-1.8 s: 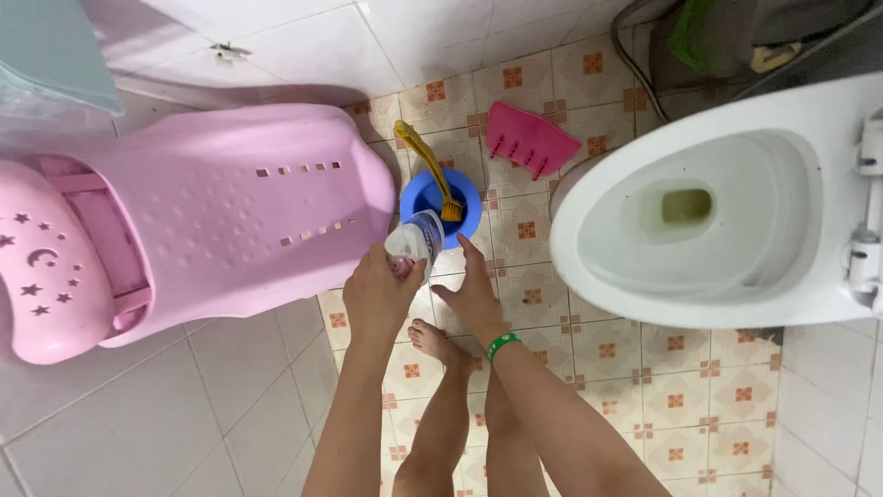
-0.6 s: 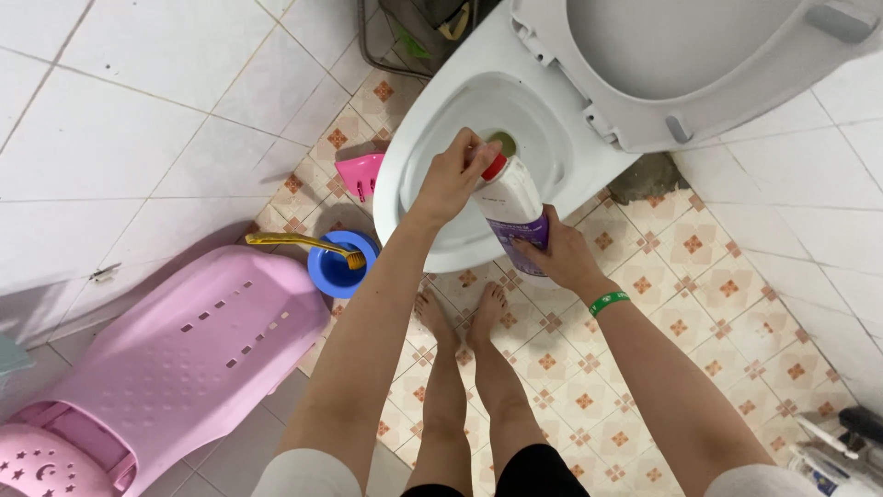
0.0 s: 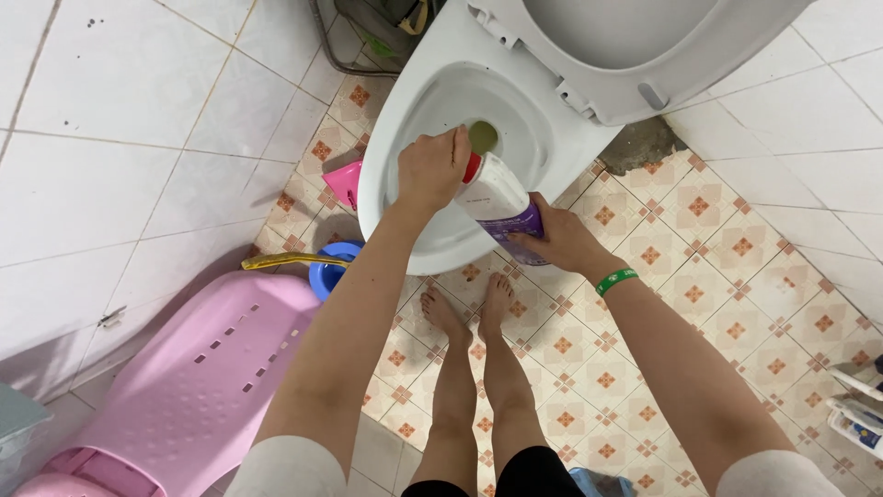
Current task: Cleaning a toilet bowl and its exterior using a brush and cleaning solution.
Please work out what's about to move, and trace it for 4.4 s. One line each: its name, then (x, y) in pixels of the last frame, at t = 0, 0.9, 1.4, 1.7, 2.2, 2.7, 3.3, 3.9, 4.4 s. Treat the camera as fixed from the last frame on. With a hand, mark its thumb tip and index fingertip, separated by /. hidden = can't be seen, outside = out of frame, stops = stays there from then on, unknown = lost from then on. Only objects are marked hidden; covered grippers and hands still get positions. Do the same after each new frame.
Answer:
white and purple toilet cleaner bottle: (505, 207) (504, 196) (521, 178) (520, 184) (504, 178) (470, 184) (469, 240) (561, 211) (518, 139)
clear bottle cap: (456, 152) (452, 156) (417, 164) (413, 186) hidden hidden hidden hidden hidden
left hand: (463, 135)/(461, 151) (452, 148)/(461, 142) (400, 126)/(417, 154) (397, 163)/(412, 188) (382, 196)/(402, 219) (371, 225)/(394, 240) (364, 230)/(387, 242) (379, 223)/(400, 242) (375, 223)/(396, 241)
right hand: (510, 237)/(525, 199) (514, 228)/(529, 192) (524, 208)/(542, 177) (519, 203)/(542, 179) (494, 187)/(519, 171) (466, 198)/(484, 175) (485, 257)/(488, 230) (557, 222)/(579, 204) (513, 151)/(536, 129)

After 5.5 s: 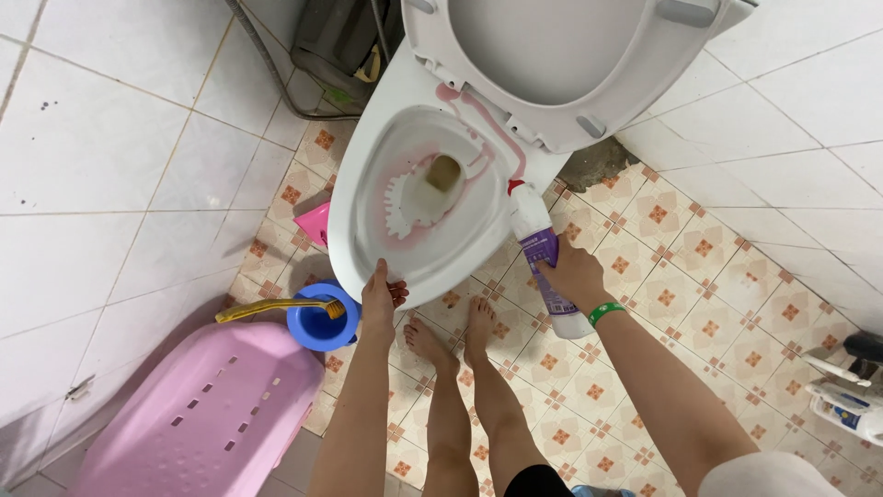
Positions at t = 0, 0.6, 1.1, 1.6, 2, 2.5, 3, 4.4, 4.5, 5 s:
white and purple toilet cleaner bottle: (542, 254) (466, 303) (451, 224) (485, 210) (466, 217) (443, 218) (387, 240) (221, 344) (193, 367) (235, 378)
clear bottle cap: hidden (377, 293) (368, 294) (373, 256) (376, 179) (365, 202) (293, 253) (99, 427) (122, 417) (190, 422)
left hand: (380, 262)/(398, 275) (363, 279)/(372, 284) (353, 285)/(362, 289) (370, 252)/(367, 247) (373, 174)/(374, 166) (359, 188)/(362, 201) (285, 263)/(289, 238) (77, 449)/(60, 424) (95, 431)/(117, 419) (183, 425)/(184, 417)
right hand: (537, 264)/(561, 242) (468, 318)/(477, 292) (449, 240)/(463, 216) (484, 233)/(502, 207) (472, 246)/(486, 215) (457, 243)/(462, 208) (406, 262)/(402, 224) (242, 355)/(223, 326) (239, 357)/(219, 329) (266, 368)/(246, 353)

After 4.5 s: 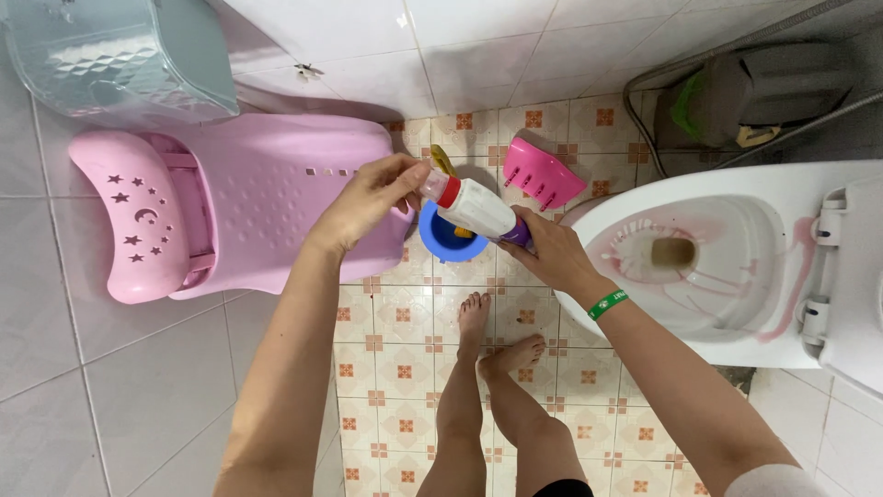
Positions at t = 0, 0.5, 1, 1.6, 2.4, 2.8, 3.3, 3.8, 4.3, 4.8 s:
white and purple toilet cleaner bottle: (484, 213) (432, 226) (419, 226) (411, 211) (400, 224) (416, 208) (451, 220) (445, 244) stops
clear bottle cap: (433, 184) (390, 216) (397, 221) (405, 220) hidden hidden hidden (439, 246) stops
yellow toilet brush: (444, 168) (444, 168) (444, 168) (444, 168) (419, 188) (462, 224) (484, 245) (663, 353) (735, 313) (714, 352)
left hand: (426, 174)/(430, 181) (401, 220)/(396, 210) (401, 227)/(398, 215) (403, 225)/(405, 215) (392, 251)/(394, 244) (411, 219)/(424, 212) (448, 222)/(452, 217) (550, 269)/(551, 241) (785, 413)/(779, 378) (769, 420)/(751, 386)
right hand: (501, 245)/(514, 209) (447, 247)/(450, 219) (426, 243)/(423, 218) (433, 153)/(437, 147) (406, 154)/(400, 174) (455, 238)/(454, 235) (493, 293)/(504, 258) (657, 411)/(683, 406) (760, 395)/(791, 378) (749, 441)/(777, 429)

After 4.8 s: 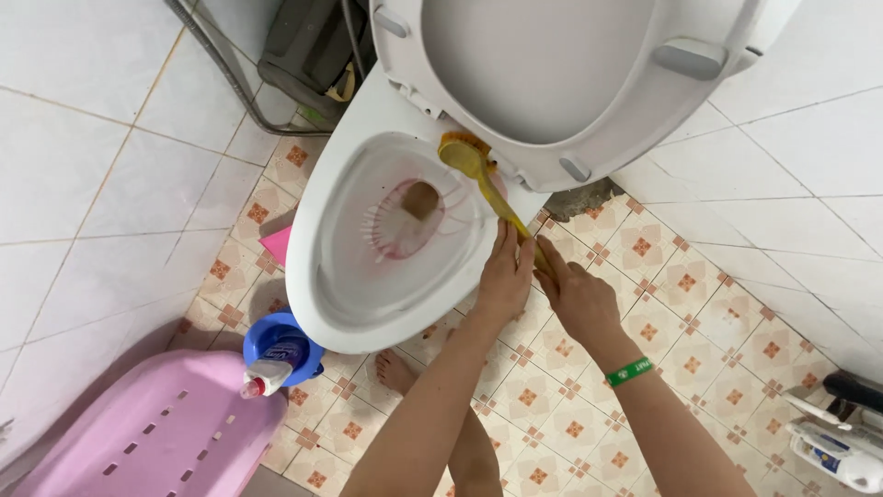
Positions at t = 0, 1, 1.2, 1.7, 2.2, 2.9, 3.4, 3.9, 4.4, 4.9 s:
yellow toilet brush: (499, 203) (462, 169) (422, 139) (396, 124) (416, 136) (518, 255) (573, 309) (585, 333) (533, 351) (353, 468)
left hand: (523, 241)/(505, 221) (507, 238)/(471, 207) (465, 211)/(434, 180) (438, 205)/(415, 172) (456, 212)/(427, 180) (524, 321)/(503, 273) (572, 362)/(544, 308) (582, 367)/(556, 319) (550, 382)/(522, 332) (434, 435)/(401, 402)
right hand: (536, 269)/(545, 232) (508, 250)/(501, 202) (470, 226)/(463, 183) (450, 215)/(446, 172) (467, 227)/(463, 184) (530, 320)/(538, 275) (567, 352)/(575, 312) (581, 373)/(592, 331) (546, 390)/(552, 347) (410, 470)/(404, 437)

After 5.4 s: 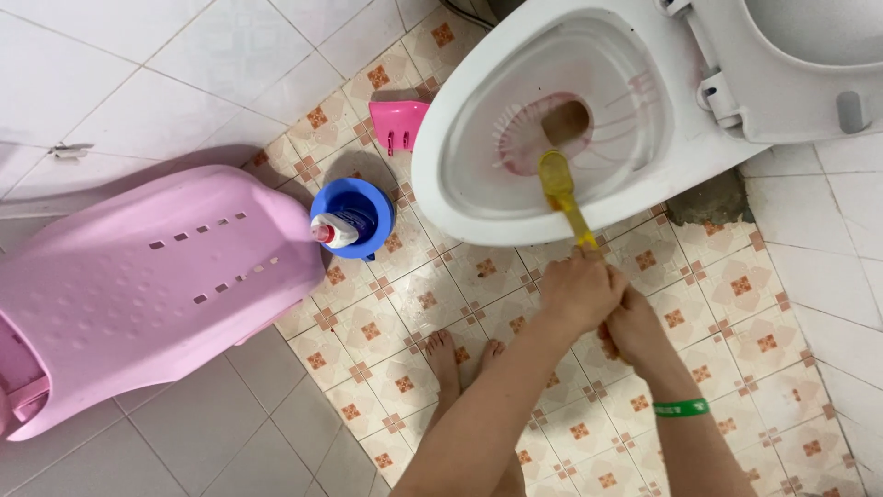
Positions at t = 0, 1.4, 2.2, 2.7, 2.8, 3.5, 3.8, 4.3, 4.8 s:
yellow toilet brush: (577, 224) (530, 163) (526, 175) (584, 181) (610, 164) (643, 145) (653, 104) (676, 141) (684, 164)
left hand: (617, 268)/(586, 265) (549, 194)/(531, 197) (526, 227)/(527, 231) (531, 230)/(530, 228) (558, 225)/(558, 220) (604, 218)/(602, 209) (612, 209)/(609, 191) (629, 203)/(626, 184) (615, 212)/(612, 195)
right hand: (608, 294)/(598, 293) (540, 201)/(516, 209) (525, 191)/(522, 193) (603, 213)/(614, 199) (620, 191)/(634, 180) (661, 165)/(667, 154) (696, 156)/(685, 110) (708, 184)/(707, 144) (717, 217)/(732, 183)

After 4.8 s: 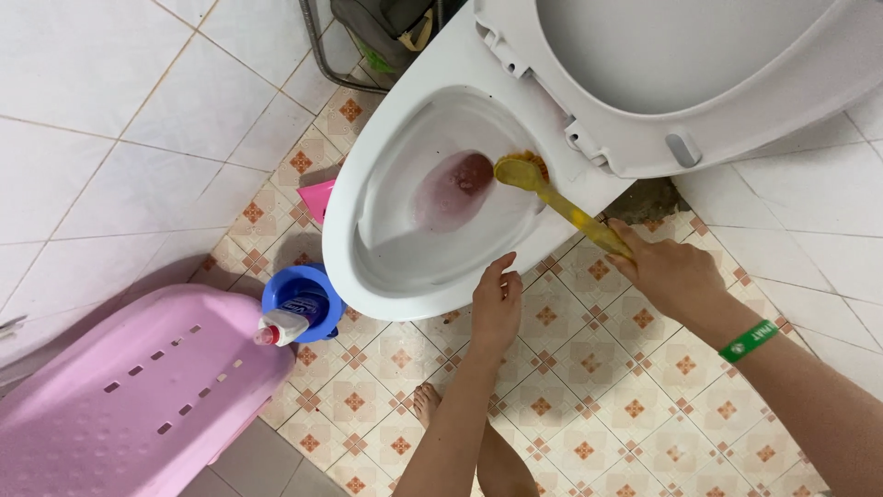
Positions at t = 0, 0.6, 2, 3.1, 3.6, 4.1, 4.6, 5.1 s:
yellow toilet brush: (571, 213) (543, 193) (556, 164) (513, 140) (519, 147) (527, 154) (537, 164) (537, 173)
left hand: (514, 276)/(512, 257) (506, 285)/(505, 267) (508, 271)/(505, 254) (560, 158)/(541, 145) (552, 168)/(542, 156) (557, 178)/(553, 168) (569, 194)/(538, 177) (572, 203)/(543, 186)
right hand: (610, 261)/(620, 221) (574, 246)/(585, 211) (615, 224)/(607, 175) (580, 189)/(569, 145) (576, 203)/(567, 158) (572, 211)/(572, 166) (575, 234)/(582, 182) (578, 234)/(584, 186)

